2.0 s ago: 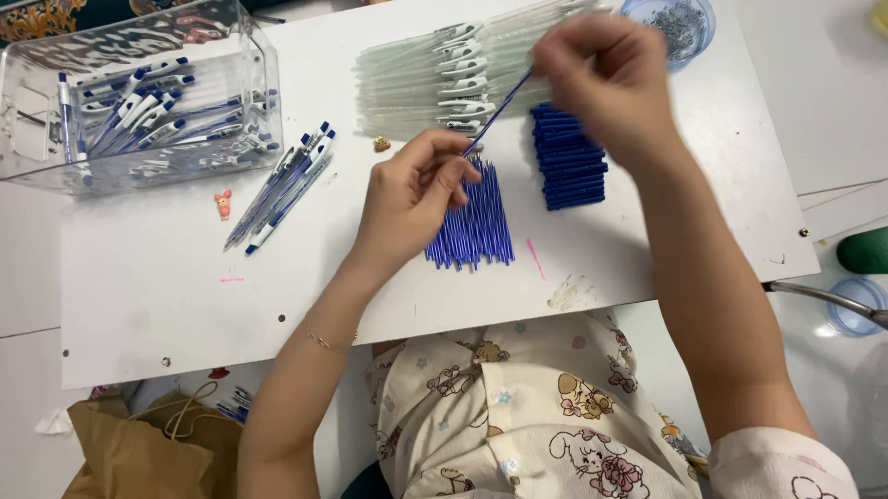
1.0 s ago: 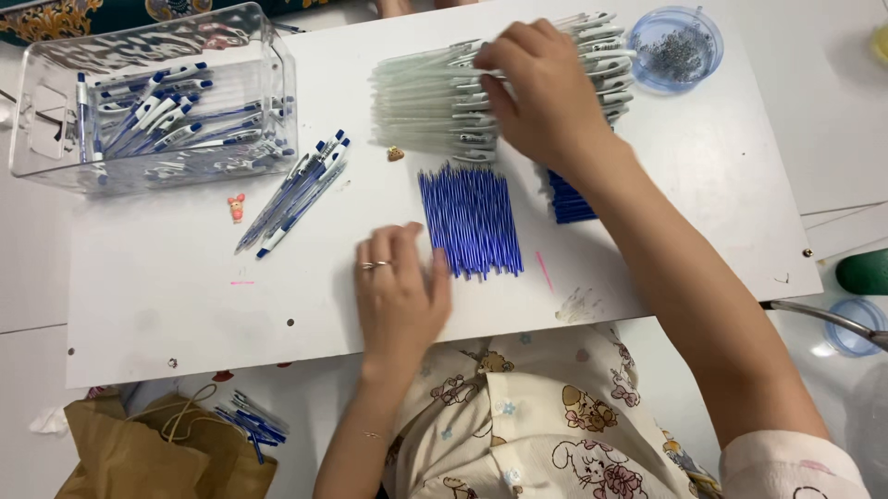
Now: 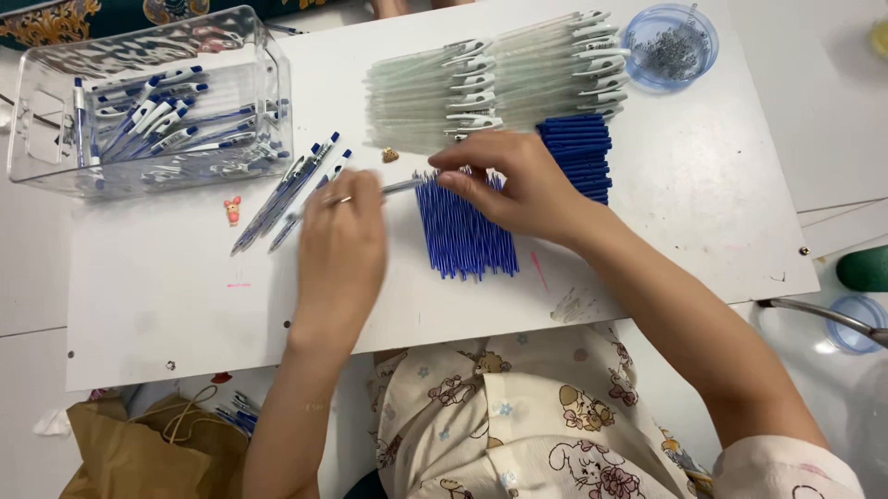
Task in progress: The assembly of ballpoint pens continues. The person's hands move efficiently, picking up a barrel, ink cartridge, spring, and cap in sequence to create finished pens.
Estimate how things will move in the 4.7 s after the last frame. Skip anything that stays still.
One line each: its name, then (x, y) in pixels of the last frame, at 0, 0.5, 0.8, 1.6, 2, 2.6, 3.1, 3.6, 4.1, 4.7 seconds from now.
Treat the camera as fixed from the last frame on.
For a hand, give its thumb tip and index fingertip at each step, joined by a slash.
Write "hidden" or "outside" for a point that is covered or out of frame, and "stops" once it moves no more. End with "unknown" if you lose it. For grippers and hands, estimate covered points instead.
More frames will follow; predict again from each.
clear pen with white clip: (388, 190) (402, 100) (383, 108) (411, 111) (419, 129) hidden hidden hidden (490, 123) (553, 78)
dark blue pen plunger: hidden hidden hidden hidden hidden (656, 15) (573, 125) (573, 125) hidden hidden
left hand: (377, 194)/(373, 189) (404, 105)/(409, 78) (376, 107)/(369, 98) (409, 98)/(316, 73) (464, 137)/(472, 117) (431, 122)/(436, 115) (427, 126)/(440, 116) (429, 130)/(442, 119) (490, 186)/(488, 199) (489, 161)/(494, 137)
right hand: (439, 169)/(432, 167) (457, 157)/(448, 165) (463, 149)/(455, 164) (483, 119)/(478, 120) (487, 124)/(473, 123) (645, 20)/(651, 31) (589, 139)/(576, 133) (589, 142)/(576, 137) (511, 149)/(477, 167) (526, 102)/(508, 104)

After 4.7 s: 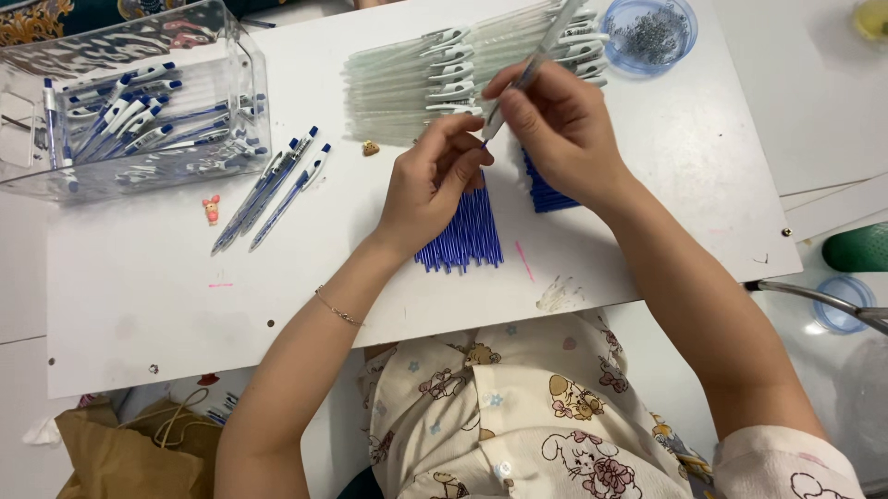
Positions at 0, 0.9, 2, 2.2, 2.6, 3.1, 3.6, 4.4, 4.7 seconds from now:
clear pen with white clip: (534, 65) (607, 18) hidden hidden hidden hidden hidden hidden hidden
clear pen with white clip: (290, 197) (290, 197) (290, 197) (290, 197) (290, 197) (292, 207) (380, 159) (379, 169) (381, 166)
thin blue ink refill: (499, 122) (507, 109) (463, 201) (467, 202) hidden hidden hidden hidden hidden
dark blue pen plunger: hidden hidden hidden hidden hidden hidden (444, 121) (587, 41) (561, 111)
left hand: (474, 153)/(478, 129) (474, 152)/(490, 144) (448, 232)/(459, 237) (462, 236)/(461, 239) (401, 188)/(393, 187) (324, 195)/(324, 164) (411, 138)/(427, 121) (405, 150)/(445, 129) (406, 148)/(443, 129)
right hand: (509, 92)/(491, 94) (640, 9)/(615, 2) outside/(647, 17) (544, 45)/(539, 35) (438, 103)/(445, 98) (430, 96)/(434, 97) (447, 123)/(449, 125) (615, 23)/(612, 31) (584, 107)/(585, 105)

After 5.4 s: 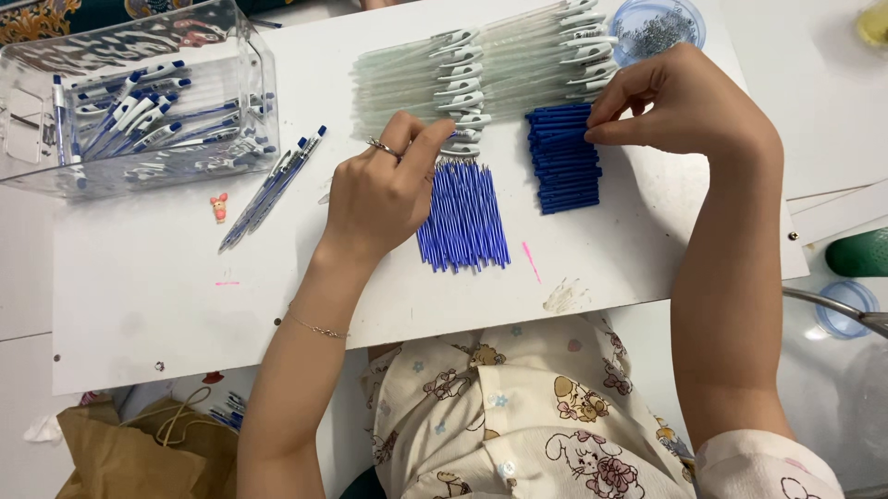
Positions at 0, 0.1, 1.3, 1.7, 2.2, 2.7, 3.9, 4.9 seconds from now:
clear pen with white clip: (388, 161) (390, 161) (411, 171) (418, 175) (351, 158) (348, 159) (585, 111) (696, 15)
thin blue ink refill: hidden hidden hidden hidden (549, 162) (479, 211) hidden hidden
left hand: (411, 147)/(445, 128) (416, 145)/(445, 132) (444, 162)/(474, 143) (461, 159)/(475, 152) (393, 132)/(409, 120) (391, 130)/(404, 113) (432, 148)/(449, 142) (309, 169)/(290, 151)
right hand: (592, 134)/(595, 134) (591, 133)/(597, 132) (532, 149)/(524, 126) (492, 147)/(496, 144) (517, 154)/(534, 161) (445, 255)/(469, 252) (585, 99)/(550, 107) (688, 10)/(688, 15)

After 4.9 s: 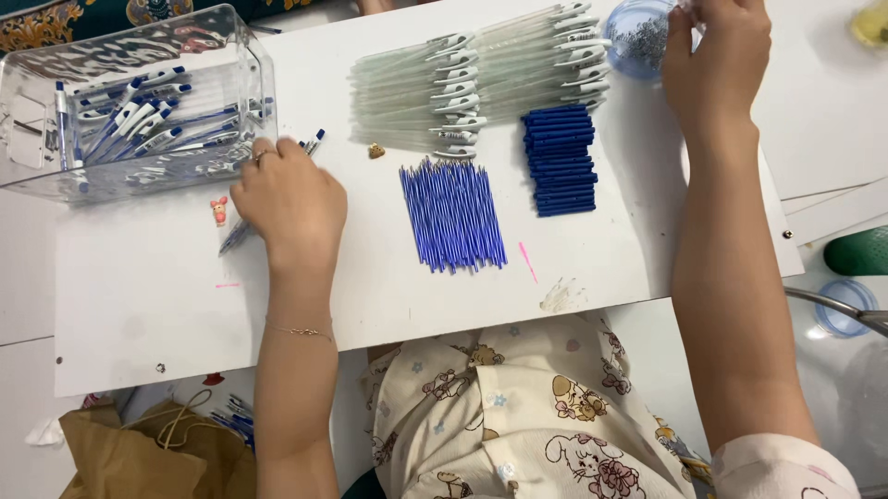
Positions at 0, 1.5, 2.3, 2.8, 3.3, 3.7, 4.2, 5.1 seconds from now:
clear pen with white clip: (690, 17) (521, 45) hidden hidden hidden hidden hidden hidden
clear pen with white clip: (280, 184) (349, 129) (416, 178) (397, 167) (397, 166) (399, 159) (386, 150) (339, 149)
dark blue pen plunger: hidden (400, 93) (478, 145) (547, 62) (555, 151) (556, 140) hidden hidden
left hand: (309, 172)/(289, 155) (355, 143)/(373, 115) (426, 174)/(462, 147) (411, 148)/(442, 126) (413, 152)/(441, 129) (424, 156)/(441, 129) (446, 154)/(463, 161) (394, 134)/(405, 139)
right hand: (682, 12)/(683, 17) (515, 51)/(505, 42) (475, 135)/(485, 146) (563, 86)/(580, 77) (582, 156)/(575, 154) (569, 150)/(565, 146) (476, 171)/(466, 174) (538, 108)/(540, 93)

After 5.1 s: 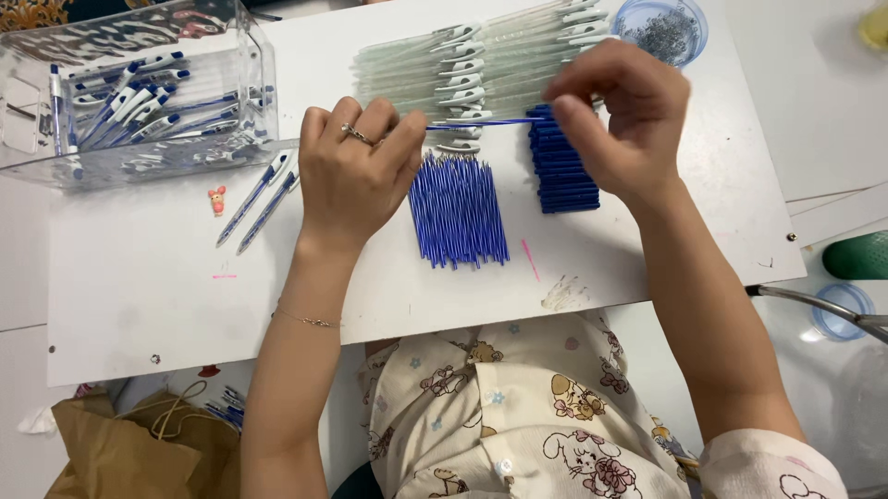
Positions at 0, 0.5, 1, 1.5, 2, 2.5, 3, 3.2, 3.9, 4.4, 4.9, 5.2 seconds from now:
clear pen with white clip: (347, 139) (336, 140) (334, 140) (365, 143) (370, 143) (402, 126) (442, 133) hidden hidden hidden hidden hidden
clear pen with white clip: (273, 204) (273, 204) (273, 204) (273, 204) (273, 204) (273, 204) (273, 204) (273, 204) (269, 212) (355, 148) (421, 146) (420, 153)
thin blue ink refill: (486, 123) (536, 139) (459, 210) hidden hidden hidden hidden hidden hidden hidden hidden hidden
dark blue pen plunger: (314, 148) (314, 148) (314, 148) (314, 148) (314, 148) (314, 148) (314, 148) (327, 142) (371, 118) (405, 101) (445, 134) (462, 126)
left hand: (403, 125)/(413, 131) (399, 117)/(404, 123) (401, 118)/(400, 128) (455, 151)/(440, 156) (451, 138)/(442, 153) (404, 116)/(437, 121) (452, 138)/(456, 135) (388, 119)/(377, 92) (306, 190)/(304, 155) (398, 121)/(394, 107) (449, 159)/(429, 137) (443, 148)/(449, 154)
right hand: (551, 102)/(554, 87) (506, 142)/(491, 146) (490, 199)/(446, 213) (474, 157)/(444, 155) (483, 141)/(465, 143) (692, 6)/(684, 11) (459, 157)/(458, 139) (508, 79)/(509, 82) (459, 76)/(451, 70) (433, 101)/(430, 93) (453, 138)/(452, 139) (484, 105)/(484, 108)

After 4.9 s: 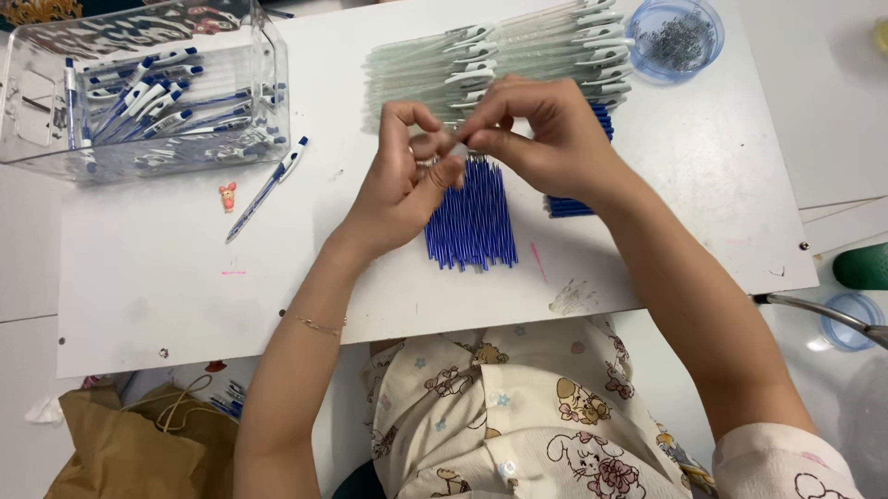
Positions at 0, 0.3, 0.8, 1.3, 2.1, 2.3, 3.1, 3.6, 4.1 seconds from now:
clear pen with white clip: (433, 147) (431, 153) hidden hidden (435, 164) (440, 147) (611, 39) (617, 39) hidden
thin blue ink refill: hidden hidden hidden hidden (445, 184) (451, 164) (507, 132) (486, 147) (420, 219)
dark blue pen plunger: (457, 134) (475, 127) (570, 109) (578, 133) hidden hidden hidden hidden hidden
left hand: (459, 159)/(439, 137) (453, 148)/(459, 154) (447, 144)/(450, 154) (457, 151)/(457, 163) (390, 107)/(409, 108) (372, 95)/(388, 96) (470, 170)/(490, 171) (452, 179)/(470, 159) (415, 242)/(424, 239)
right hand: (463, 138)/(463, 139) (496, 106)/(495, 109) (591, 116)/(581, 105) (605, 148)/(600, 153) (530, 182)/(494, 124) (479, 213)/(438, 139) outside/(637, 17) (558, 30)/(551, 36) outside/(697, 8)

